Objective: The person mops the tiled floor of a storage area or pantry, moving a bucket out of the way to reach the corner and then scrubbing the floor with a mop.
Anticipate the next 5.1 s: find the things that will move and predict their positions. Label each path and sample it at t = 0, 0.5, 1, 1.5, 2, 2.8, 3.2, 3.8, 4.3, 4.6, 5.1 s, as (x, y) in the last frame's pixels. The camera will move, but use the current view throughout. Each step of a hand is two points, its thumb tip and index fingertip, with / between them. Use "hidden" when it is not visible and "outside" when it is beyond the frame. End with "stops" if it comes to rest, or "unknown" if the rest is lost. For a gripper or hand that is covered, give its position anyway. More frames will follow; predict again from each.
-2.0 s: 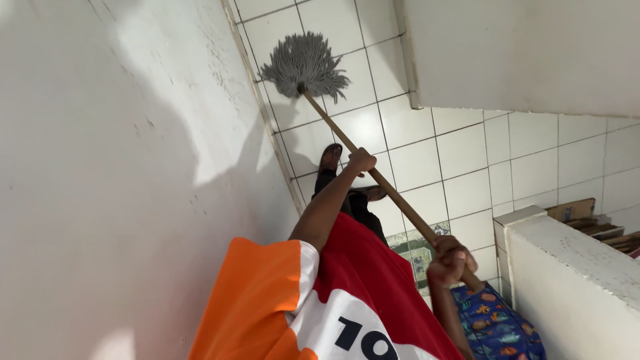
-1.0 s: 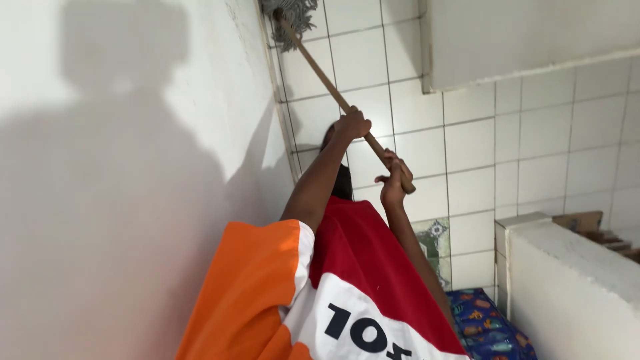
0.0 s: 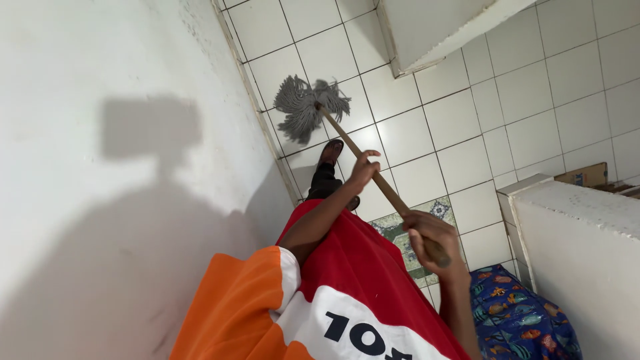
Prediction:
grey string mop with wooden handle: (348, 141) (324, 58) (338, 79) (337, 105) (297, 71) (333, 172) (383, 213) (372, 118) (371, 70) (395, 99) (423, 86)
left hand: (380, 167)/(380, 157) (351, 93)/(351, 85) (371, 121)/(367, 121) (366, 135)/(355, 145) (334, 100)/(330, 101) (384, 200)/(382, 199) (427, 233)/(424, 226) (391, 156)/(393, 145) (404, 131)/(404, 122) (420, 150)/(422, 143) (427, 136)/(431, 127)
right hand: (411, 226)/(408, 236) (364, 123)/(364, 135) (422, 155)/(408, 155) (468, 176)/(455, 192) (374, 133)/(360, 138) (420, 248)/(409, 247) (482, 299)/(472, 310) (416, 207)/(418, 217) (413, 154)/(413, 156) (464, 203)/(464, 205) (464, 178)/(456, 189)

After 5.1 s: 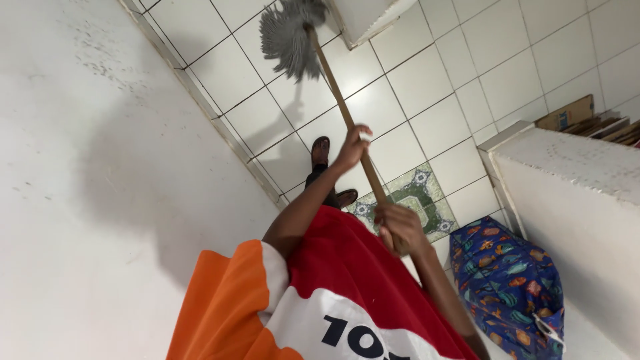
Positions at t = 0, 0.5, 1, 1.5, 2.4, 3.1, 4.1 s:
grey string mop with wooden handle: (341, 103) (333, 85) (398, 181) (426, 243) (310, 199) (291, 221) (352, 281)
left hand: (366, 143)/(369, 132) (363, 131)/(364, 131) (417, 191)/(420, 185) (431, 217)/(430, 220) (338, 194)/(337, 192) (335, 230)/(332, 226) (384, 270)/(380, 268)
right hand: (381, 222)/(379, 227) (354, 172)/(357, 169) (444, 293)/(443, 283) outside/(517, 358) (398, 297)/(393, 297) (343, 298)/(345, 296) outside

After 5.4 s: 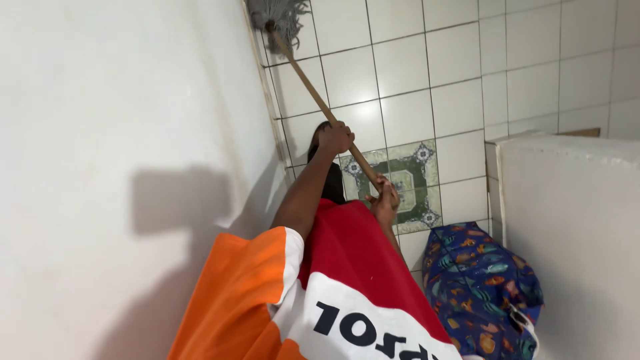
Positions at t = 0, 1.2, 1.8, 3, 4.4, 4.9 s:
grey string mop with wooden handle: (315, 95) (342, 182) (309, 97) (339, 100) (387, 149) (367, 88)
left hand: (353, 135)/(346, 135) (364, 189)/(365, 195) (328, 119)/(330, 125) (376, 138)/(359, 121) (391, 170)/(387, 157) (368, 115)/(355, 103)
right hand: (389, 184)/(379, 182) (444, 287)/(433, 296) (382, 183)/(373, 193) (420, 179)/(411, 186) (435, 265)/(443, 272) (384, 166)/(388, 176)

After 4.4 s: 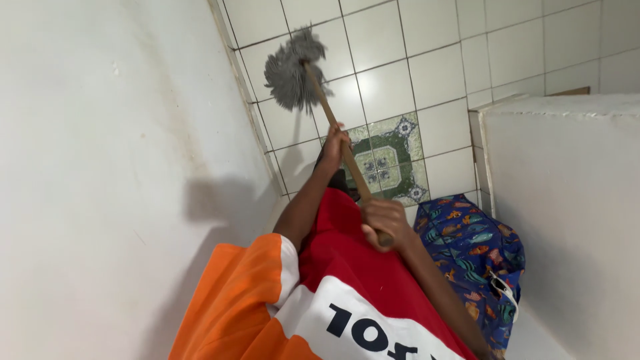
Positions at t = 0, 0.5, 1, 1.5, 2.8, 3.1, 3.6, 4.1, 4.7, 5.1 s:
grey string mop with wooden handle: (329, 112) (300, 48) (347, 97) (407, 186) (429, 13) (433, 35) (482, 133) (510, 143) (496, 14) (513, 23)
left hand: (347, 138)/(344, 125) (314, 80)/(303, 70) (375, 133)/(367, 137) (427, 187)/(424, 196) (427, 48)/(436, 57) (447, 86)/(444, 103) (481, 151)/(474, 160) (497, 160)/(490, 166) (485, 61)/(478, 73) (496, 77)/(487, 86)
right hand: (365, 222)/(376, 230) (316, 127)/(322, 137) (395, 187)/(388, 195) (508, 284)/(491, 284) (473, 67)/(462, 79) (491, 114)/(480, 114) (587, 229)/(569, 239) (625, 245)/(599, 256) (574, 104)/(561, 115) (628, 102)/(607, 123)

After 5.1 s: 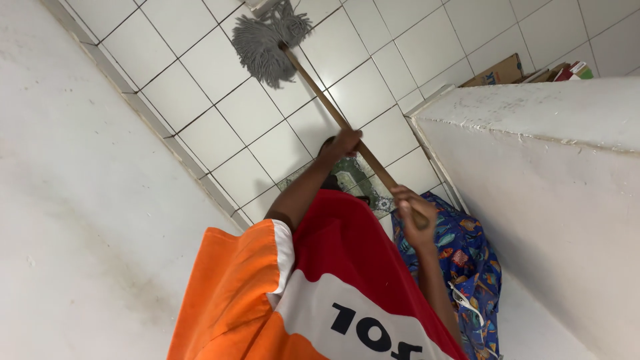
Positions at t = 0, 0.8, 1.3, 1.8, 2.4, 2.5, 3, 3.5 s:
grey string mop with wooden handle: (332, 110) (362, 97) (354, 60) (373, 83) (372, 54) (374, 48) (370, 68) (370, 31)
left hand: (363, 132)/(360, 141) (381, 130)/(380, 134) (369, 87)/(369, 95) (396, 127)/(395, 135) (388, 83)/(386, 93) (389, 77)/(388, 87) (392, 131)/(388, 138) (379, 64)/(377, 76)
right hand: (403, 200)/(398, 215) (413, 199)/(407, 214) (366, 132)/(365, 140) (424, 186)/(411, 187) (418, 129)/(408, 126) (414, 107)/(404, 104) (402, 162)/(396, 158) (380, 86)/(373, 85)

